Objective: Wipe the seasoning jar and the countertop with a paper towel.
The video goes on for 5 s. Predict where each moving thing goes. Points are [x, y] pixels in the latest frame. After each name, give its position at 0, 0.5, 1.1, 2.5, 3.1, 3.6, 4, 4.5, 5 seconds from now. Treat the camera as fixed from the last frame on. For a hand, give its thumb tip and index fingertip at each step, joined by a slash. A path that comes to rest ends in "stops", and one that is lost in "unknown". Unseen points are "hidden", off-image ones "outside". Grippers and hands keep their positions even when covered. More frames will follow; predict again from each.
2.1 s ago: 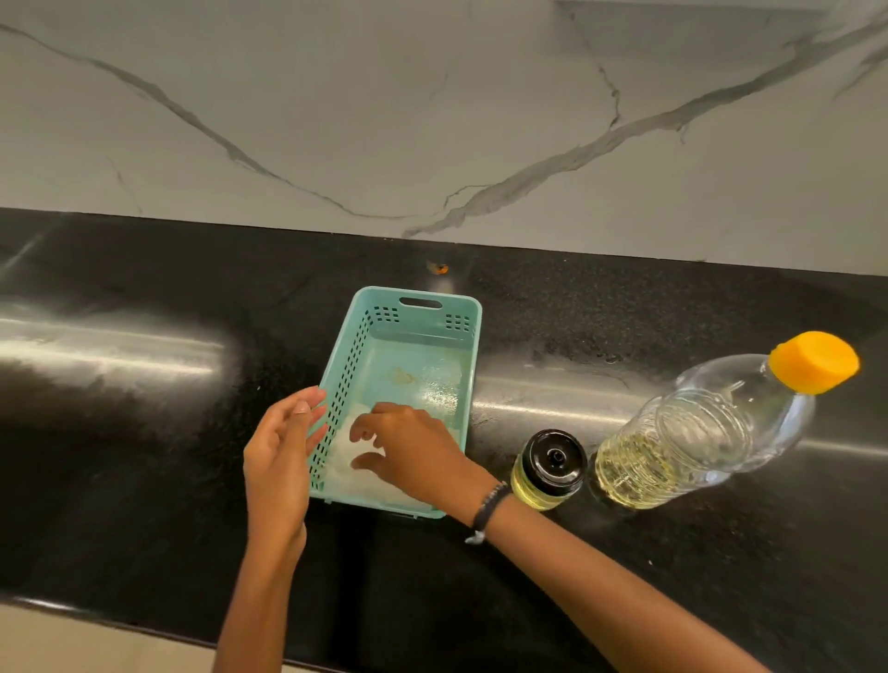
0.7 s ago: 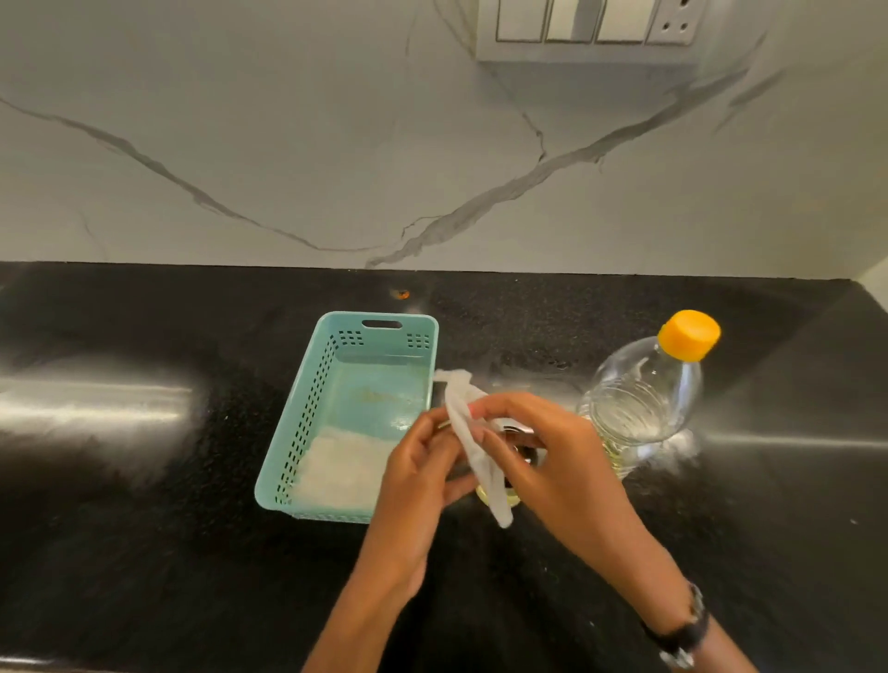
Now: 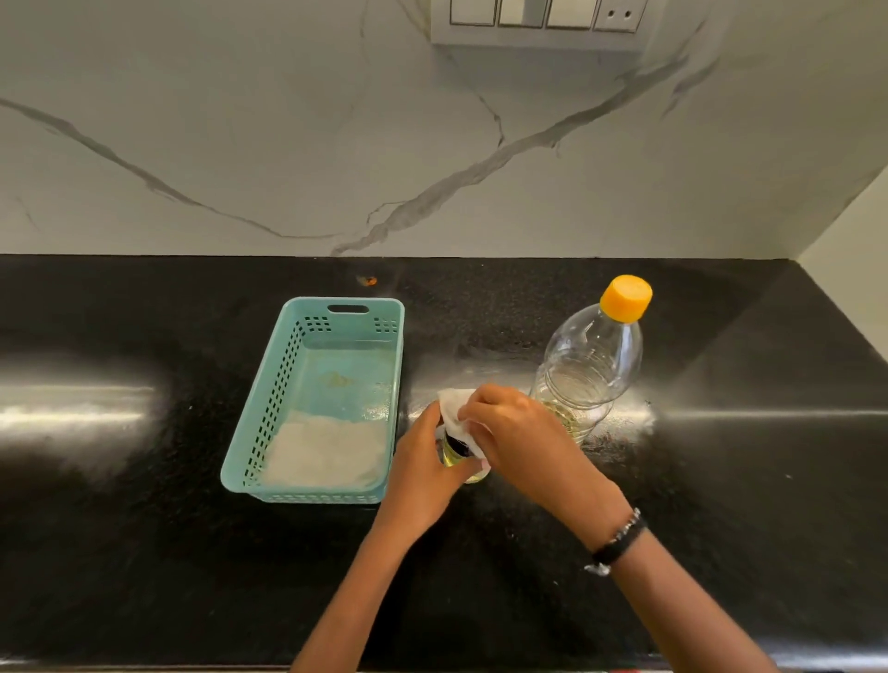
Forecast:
white paper towel: [461, 423] [465, 423] [466, 422] [485, 496] [498, 497] [496, 510] [499, 518] [500, 504] [500, 503]
small glass jar with black lid: [462, 451] [466, 451] [466, 454] [477, 469] [478, 475] [480, 478] [489, 488] [487, 482] [487, 481]
left hand: [493, 456]/[469, 401] [490, 457]/[471, 403] [488, 461]/[472, 418] [485, 497]/[478, 425] [478, 507]/[493, 439] [471, 503]/[497, 440] [486, 514]/[508, 436] [490, 484]/[491, 425] [483, 482]/[501, 427]
right hand: [479, 438]/[467, 432] [495, 453]/[481, 441] [469, 413]/[464, 407] [502, 496]/[492, 485] [509, 499]/[507, 468] [509, 507]/[497, 498] [512, 514]/[502, 502] [514, 493]/[500, 502] [513, 494]/[502, 506]

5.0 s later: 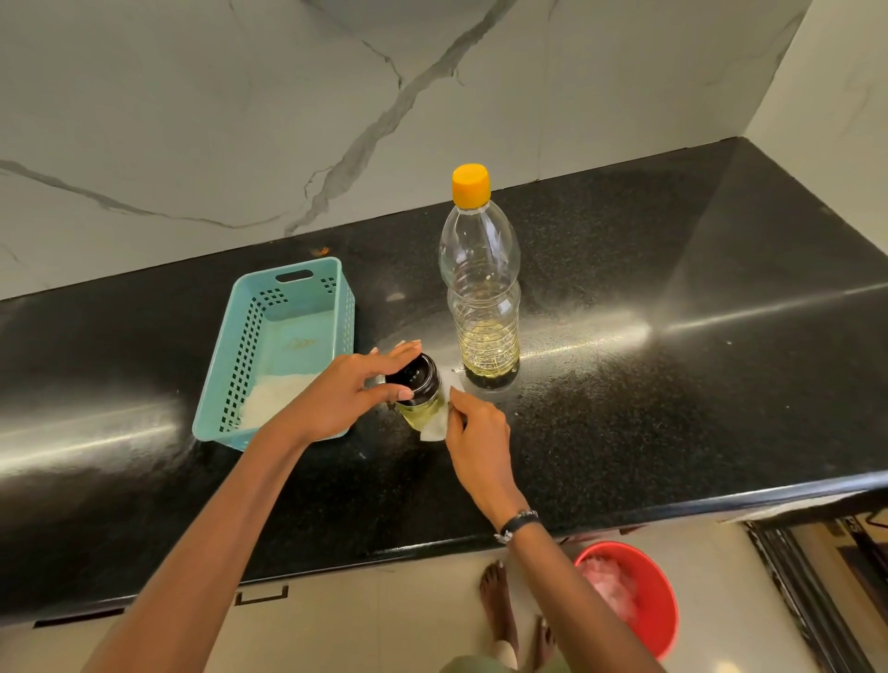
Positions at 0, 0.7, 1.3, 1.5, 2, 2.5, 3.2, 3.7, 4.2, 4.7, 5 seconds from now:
white paper towel: [441, 412] [438, 419] [438, 416] [448, 400] [442, 399] [444, 415] [454, 391] [444, 369] [406, 374] [401, 376] [398, 385]
left hand: [410, 391]/[422, 342] [401, 397]/[434, 355] [398, 394]/[442, 357] [400, 393]/[447, 366] [426, 392]/[415, 339] [412, 406]/[435, 354] [415, 392]/[435, 350] [413, 393]/[432, 347] [412, 394]/[430, 347] [412, 396]/[430, 346] [406, 368]/[375, 300]
right hand: [451, 403]/[443, 414] [451, 415]/[448, 400] [452, 404]/[450, 387] [454, 396]/[448, 383] [451, 386]/[448, 365] [455, 404]/[450, 422] [457, 386]/[441, 376] [451, 354]/[412, 367] [437, 340]/[406, 377] [421, 330]/[399, 385] [429, 328]/[407, 365]

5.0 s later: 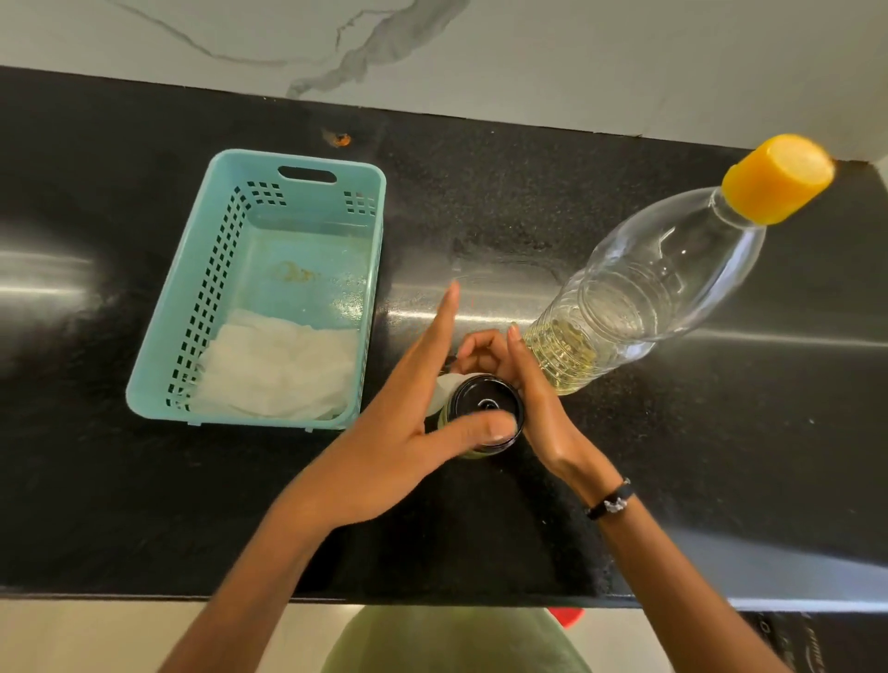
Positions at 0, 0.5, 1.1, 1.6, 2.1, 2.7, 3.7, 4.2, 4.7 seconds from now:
white paper towel: [444, 390] [453, 387] [444, 416] [444, 429] [478, 460] [497, 473] [468, 401] [477, 395] [470, 431]
small glass jar with black lid: [480, 415] [474, 422] [476, 420] [477, 422] [479, 419] [480, 422] [484, 436] stops
left hand: [508, 418]/[467, 284] [451, 385]/[482, 366] [435, 416]/[451, 382] [442, 429]/[450, 392] [477, 469]/[435, 428] [524, 477]/[452, 452] [478, 393]/[482, 376] [476, 383]/[482, 388] [465, 429]/[460, 409]
right hand: [510, 329]/[456, 361] [484, 426]/[471, 359] [488, 420]/[477, 351] [494, 425]/[477, 357] [498, 424]/[479, 363] [511, 416]/[482, 361] [510, 417]/[489, 353] stops

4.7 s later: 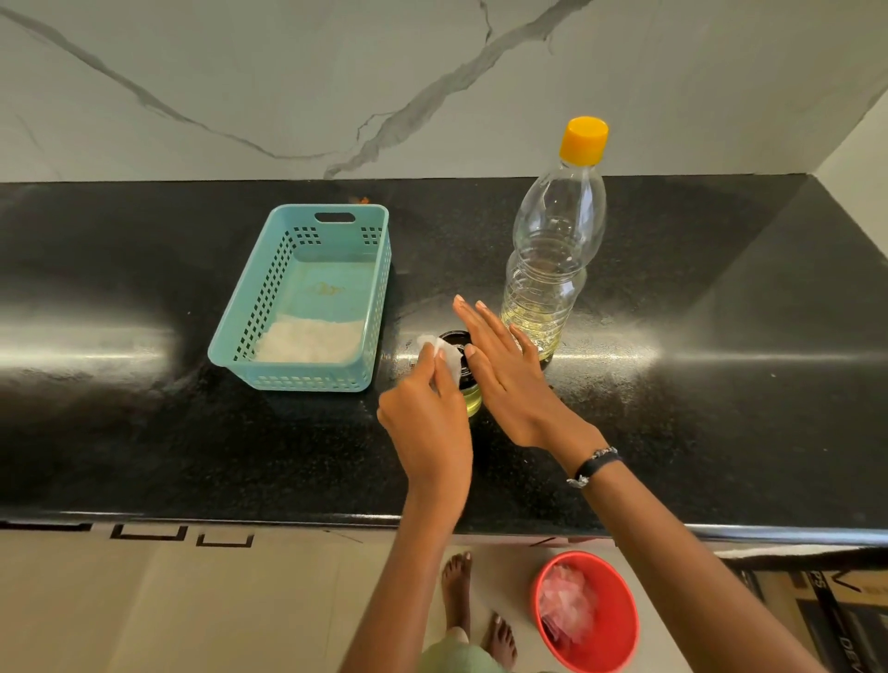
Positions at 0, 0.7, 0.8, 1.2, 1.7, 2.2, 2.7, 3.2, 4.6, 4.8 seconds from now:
white paper towel: [443, 357] [473, 442] [504, 417] [492, 386] [466, 332] [456, 343] [462, 368] [511, 357] [451, 421] [442, 426]
left hand: [436, 350]/[436, 343] [459, 424]/[461, 410] [441, 403]/[442, 385] [464, 375]/[454, 325] [466, 374]/[454, 327] [466, 377]/[456, 331] [465, 374]/[453, 330] [462, 375]/[455, 326] [463, 385]/[454, 330] [459, 383]/[450, 328]
right hand: [474, 345]/[460, 301] [482, 439]/[475, 412] [514, 413]/[513, 389] [495, 375]/[496, 356] [467, 327]/[465, 326] [470, 363]/[462, 355] [459, 349]/[441, 332] [516, 344]/[510, 335] [459, 413]/[473, 410] [450, 424]/[461, 420]

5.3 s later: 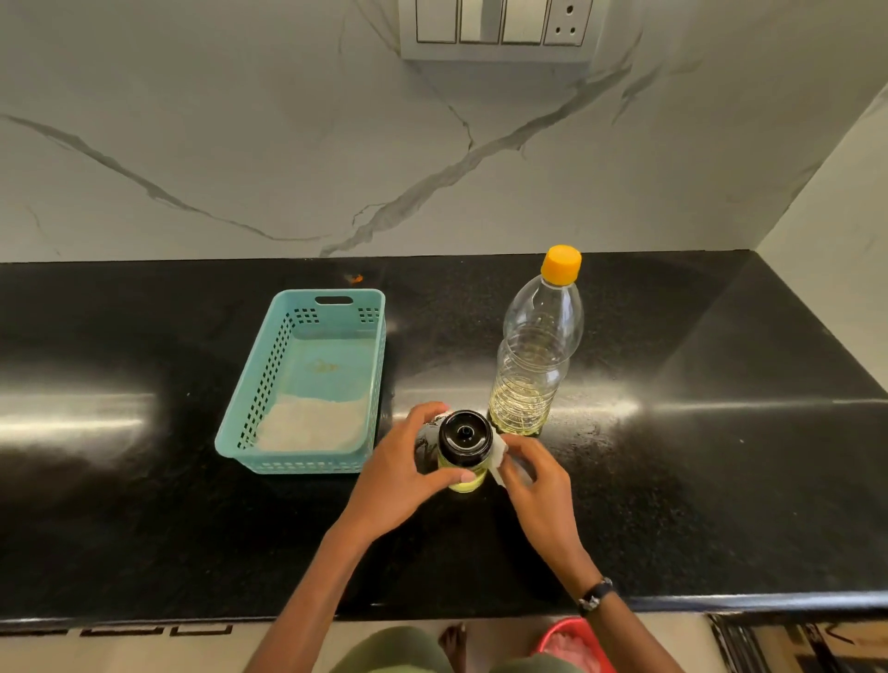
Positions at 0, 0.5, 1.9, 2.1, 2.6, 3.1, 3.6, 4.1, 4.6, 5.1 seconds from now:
white paper towel: [495, 455] [487, 481] [457, 307] [454, 321] [603, 401] [571, 279] [553, 223] [554, 237] [603, 412] [590, 506]
small glass jar with black lid: [465, 450] [460, 446] [440, 301] stops
clear oil bottle with yellow cap: [537, 347] [537, 347] [537, 347] [537, 347] [537, 347] [534, 294] [524, 231] [517, 236] stops
left hand: [476, 476]/[452, 406] [489, 465]/[461, 417] [461, 298]/[436, 280] [465, 294]/[407, 267] [525, 385]/[498, 316] [553, 313]/[531, 267] [534, 250]/[514, 219] [528, 255]/[506, 221] [456, 442]/[453, 403] [417, 521]/[411, 482]
right hand: [500, 459]/[494, 438] [450, 483]/[466, 430] [446, 309]/[450, 293] [449, 324]/[451, 308] [581, 419]/[608, 394] [559, 306]/[569, 271] [547, 236]/[554, 217] [553, 244]/[556, 228] [602, 417]/[603, 398] [609, 535]/[605, 508]

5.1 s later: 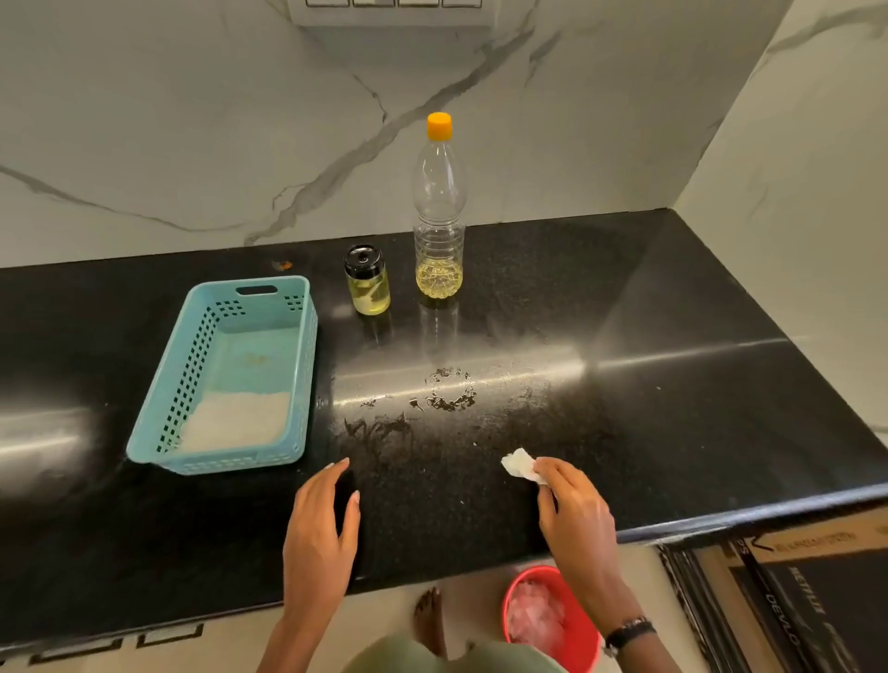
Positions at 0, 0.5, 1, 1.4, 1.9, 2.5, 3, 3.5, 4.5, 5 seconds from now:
white paper towel: [523, 466] [523, 419] [479, 356] [487, 344] [477, 329] [442, 310] [430, 308] [397, 316] [369, 327] [361, 328]
left hand: [357, 503]/[348, 467] [369, 491]/[359, 455] [366, 482]/[358, 450] [366, 473]/[357, 441] [375, 444]/[364, 408] [371, 440]/[357, 399] [370, 445]/[356, 404] [365, 445]/[352, 407] [352, 463]/[342, 431] [348, 475]/[339, 445]
right hand: [541, 491]/[536, 467] [481, 437]/[507, 395] [457, 382]/[484, 348] [473, 370]/[494, 335] [465, 353]/[483, 321] [418, 330]/[445, 304] [408, 320]/[433, 320] [372, 336]/[390, 313] [350, 349]/[360, 322] [346, 347]/[352, 322]

